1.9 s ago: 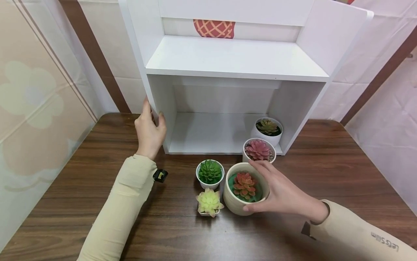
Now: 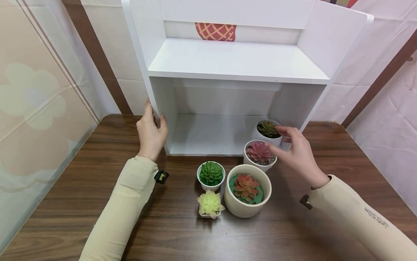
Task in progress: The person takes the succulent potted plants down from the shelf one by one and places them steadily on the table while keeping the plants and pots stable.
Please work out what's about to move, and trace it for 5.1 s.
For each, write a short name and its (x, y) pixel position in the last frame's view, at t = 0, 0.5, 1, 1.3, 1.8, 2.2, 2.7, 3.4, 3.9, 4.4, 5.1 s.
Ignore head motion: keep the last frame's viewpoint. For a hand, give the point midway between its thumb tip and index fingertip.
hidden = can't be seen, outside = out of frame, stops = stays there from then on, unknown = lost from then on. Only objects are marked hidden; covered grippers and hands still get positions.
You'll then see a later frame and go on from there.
pale green-pink succulent in round white pot: (268, 133) (268, 133) (268, 133) (267, 133) (265, 131) (264, 132) (264, 131) (266, 125) (268, 123) (273, 124) (283, 130)
right hand: (264, 137) (264, 132) (264, 129) (263, 129) (259, 128) (258, 130) (256, 131) (259, 121) (262, 118) (267, 119) (276, 124)

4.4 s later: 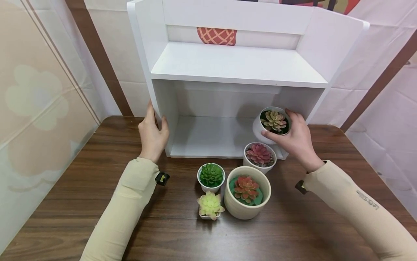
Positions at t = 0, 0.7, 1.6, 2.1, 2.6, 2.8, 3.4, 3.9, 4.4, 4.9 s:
pale green-pink succulent in round white pot: (272, 126) (282, 132) (295, 148) (299, 160) (296, 172) (295, 175) (287, 182) (285, 184) stops
right hand: (266, 121) (276, 126) (288, 143) (291, 155) (289, 166) (286, 170) (279, 176) (275, 178) (274, 180) (275, 182)

